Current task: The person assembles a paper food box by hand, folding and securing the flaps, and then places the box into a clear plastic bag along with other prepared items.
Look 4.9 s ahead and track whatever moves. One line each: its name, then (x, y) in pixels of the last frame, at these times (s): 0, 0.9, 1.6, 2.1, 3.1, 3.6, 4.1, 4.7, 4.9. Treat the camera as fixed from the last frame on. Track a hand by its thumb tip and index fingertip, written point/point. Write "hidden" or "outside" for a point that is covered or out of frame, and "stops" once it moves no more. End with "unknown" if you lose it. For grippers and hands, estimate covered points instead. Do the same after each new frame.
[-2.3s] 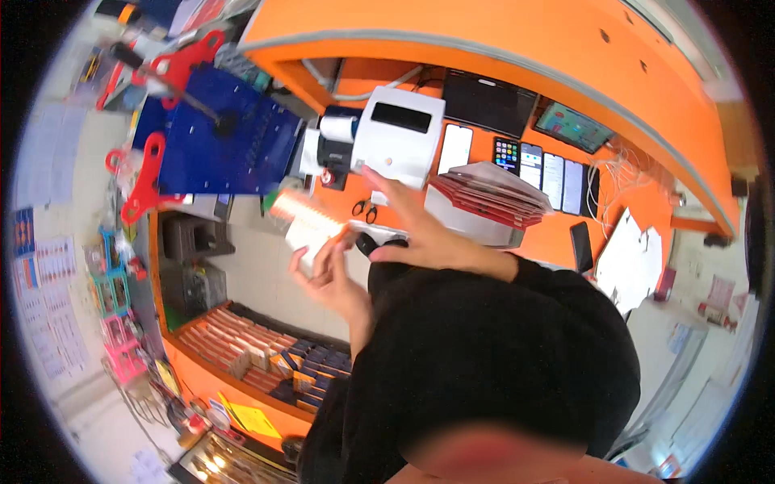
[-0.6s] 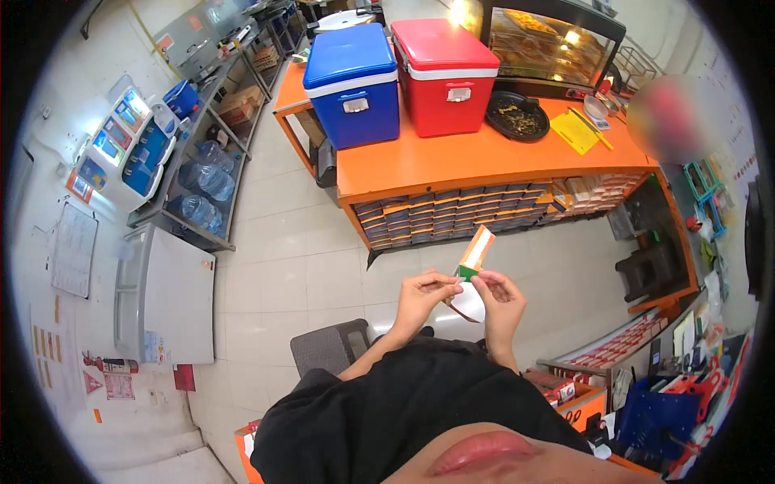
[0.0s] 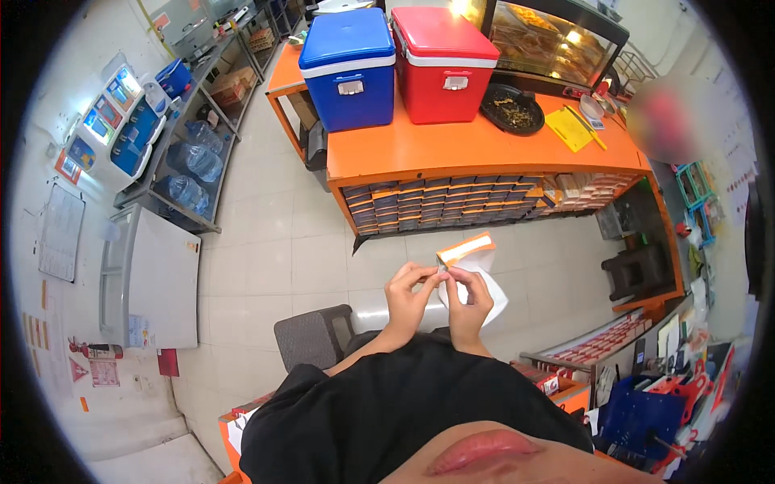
yellow, green and orange paper food box: (472, 273) (468, 282) (466, 269) (477, 274) (441, 289) (479, 301) (571, 286) (652, 255) (678, 259)
left hand: (442, 276)/(440, 269) (441, 272)/(438, 269) (438, 271)/(438, 264) (446, 275)/(443, 265) (416, 249)/(415, 244) (485, 263)/(482, 266) (578, 247)/(573, 251) (657, 239)/(653, 241) (683, 240)/(682, 232)
right hand: (448, 279)/(452, 272) (453, 275)/(457, 266) (449, 267)/(450, 257) (455, 267)/(455, 260) (492, 265)/(482, 228) (514, 265)/(501, 273) (584, 281)/(576, 279) (641, 269)/(634, 260) (670, 270)/(666, 268)

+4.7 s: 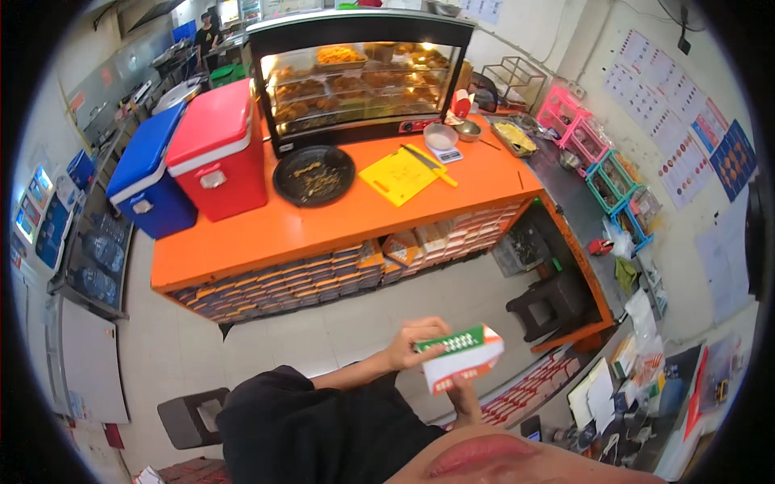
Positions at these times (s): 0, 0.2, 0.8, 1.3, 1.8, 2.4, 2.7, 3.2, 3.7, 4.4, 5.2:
yellow, green and orange paper food box: (460, 357) (545, 335) (621, 339) (633, 308) (627, 285) (562, 177) (529, 155) (521, 147) (551, 193) (560, 220) (551, 243)
left hand: (444, 346)/(442, 347) (541, 313)/(548, 293) (621, 331)/(624, 322) (638, 296)/(625, 302) (628, 277)/(616, 281) (564, 168)/(553, 177) (542, 159)/(524, 159) (532, 146)/(511, 149) (559, 200)/(544, 192) (570, 229)/(557, 223) (566, 255)/(554, 250)
right hand: (448, 375)/(449, 355) (533, 351)/(535, 342) (614, 342)/(613, 343) (628, 321)/(630, 322) (632, 292)/(619, 301) (570, 181)/(556, 185) (539, 162)/(526, 165) (540, 44)/(533, 37) (558, 46)/(549, 38) (591, 58)/(585, 54) (568, 44)/(562, 38)

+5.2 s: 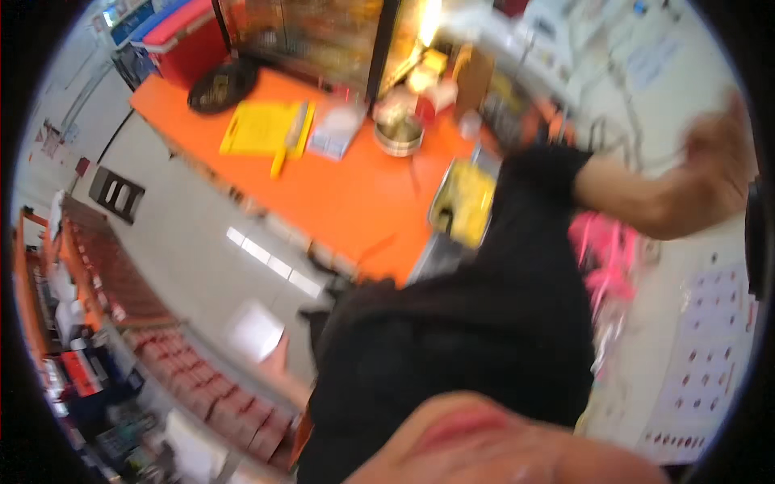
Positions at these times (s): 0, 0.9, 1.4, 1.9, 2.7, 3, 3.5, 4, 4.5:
yellow, green and orange paper food box: (256, 330) (261, 317) (279, 277) (265, 266) (176, 354) (168, 371) (142, 400) (183, 462) outside
left hand: (237, 354)/(243, 336) (273, 338)/(260, 322) (245, 326)/(260, 296) (249, 296)/(252, 278) (178, 381)/(176, 360) (186, 401)/(171, 384) (147, 418)/(138, 416) (198, 478)/(203, 474) outside
right hand: (617, 22)/(613, 7) (279, 310)/(254, 269) (289, 285)/(291, 282) (273, 272)/(277, 267) (178, 362)/(182, 343) (167, 372)/(178, 366) (134, 400)/(149, 403) (174, 457)/(171, 471) outside

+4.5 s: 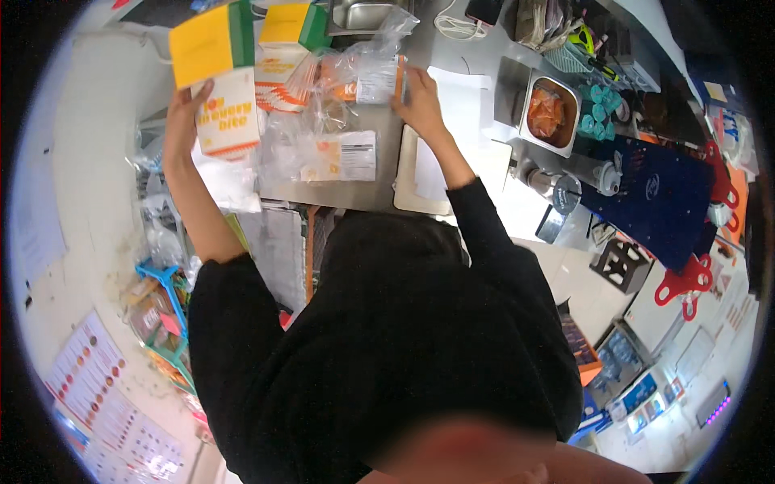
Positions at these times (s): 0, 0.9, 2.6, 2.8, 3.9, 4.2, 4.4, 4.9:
yellow, green and orange paper food box: (219, 80) (273, 49) (289, 38) (292, 45) hidden hidden hidden (251, 200)
yellow, green and orange paper food box: (455, 127) (455, 127) (455, 127) (455, 127) (444, 142) (437, 122) (431, 119) (456, 358)
left hand: (210, 85)/(204, 73) (268, 59)/(262, 45) (325, 71)/(269, 68) (318, 76)/(262, 70) (454, 156)/(485, 157) (449, 139)/(470, 139) (454, 131)/(477, 126) (447, 355)/(456, 362)
right hand: (393, 95)/(405, 68) (326, 100)/(288, 90) unknown

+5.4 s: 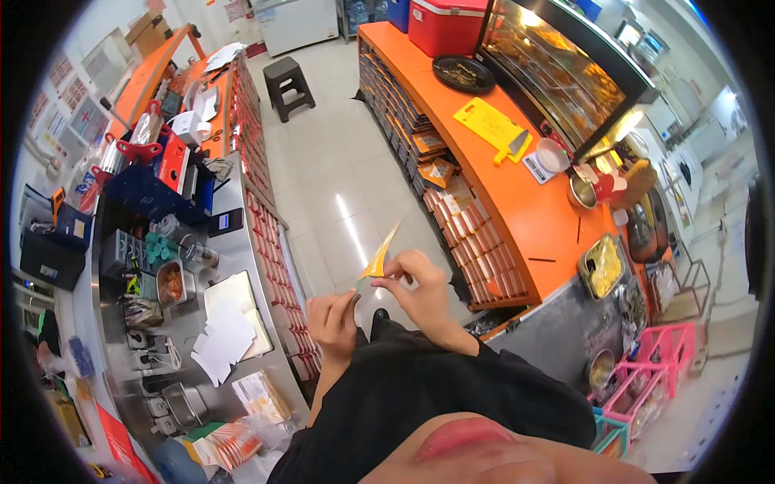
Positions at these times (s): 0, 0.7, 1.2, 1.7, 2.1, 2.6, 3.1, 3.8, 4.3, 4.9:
yellow, green and orange paper food box: (378, 260) (376, 275) (371, 296) (377, 297) (351, 302) (329, 279) (317, 283) (323, 305) (330, 297) (368, 260)
left hand: (350, 297)/(350, 291) (339, 294)/(343, 295) (343, 302)/(344, 306) (364, 309)/(359, 311) (304, 305)/(301, 300) (337, 299)/(326, 283) (337, 302)/(335, 290) (345, 317)/(338, 305) (356, 310)/(345, 299) (321, 293)/(307, 282)
right hand: (379, 280)/(389, 274) (366, 287)/(365, 276) (364, 301)/(365, 294) (375, 308)/(369, 293) (404, 289)/(415, 265) (365, 292)/(353, 275) (357, 301)/(378, 273) (362, 311)/(380, 288) (367, 305)/(382, 291) (390, 263)/(390, 253)

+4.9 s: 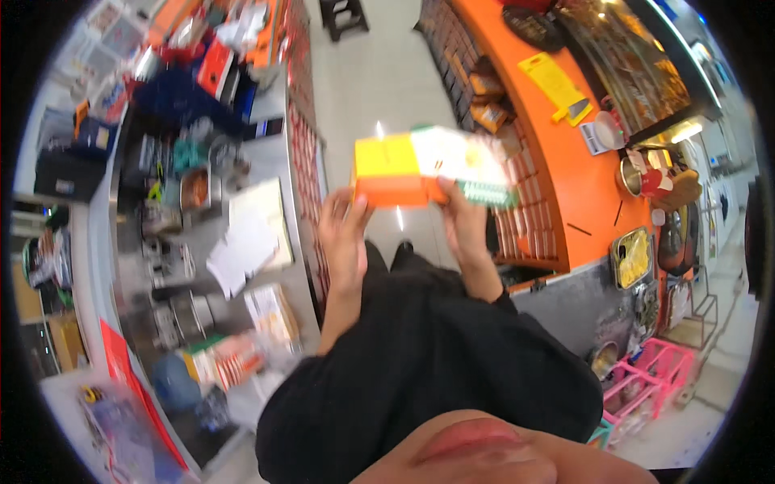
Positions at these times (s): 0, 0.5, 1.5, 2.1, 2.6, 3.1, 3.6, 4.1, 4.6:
yellow, green and orange paper food box: (430, 169) (465, 221) (473, 213) (378, 225) (357, 210) (356, 228) (346, 241) (341, 236) (352, 208)
left hand: (363, 204)/(348, 190) (393, 209)/(390, 203) (416, 228)/(411, 233) (363, 210)/(355, 197) (374, 207)/(371, 203) (377, 224)/(371, 214) (371, 222)/(368, 210) (368, 223)/(366, 210) (404, 239)/(388, 219)
right hand: (443, 184)/(443, 174) (423, 216)/(436, 201) (449, 215)/(453, 201) (435, 229)/(451, 206) (418, 232)/(392, 216) (415, 214)/(427, 194) (406, 222)/(419, 198) (395, 226)/(395, 223) (374, 241)/(370, 192)

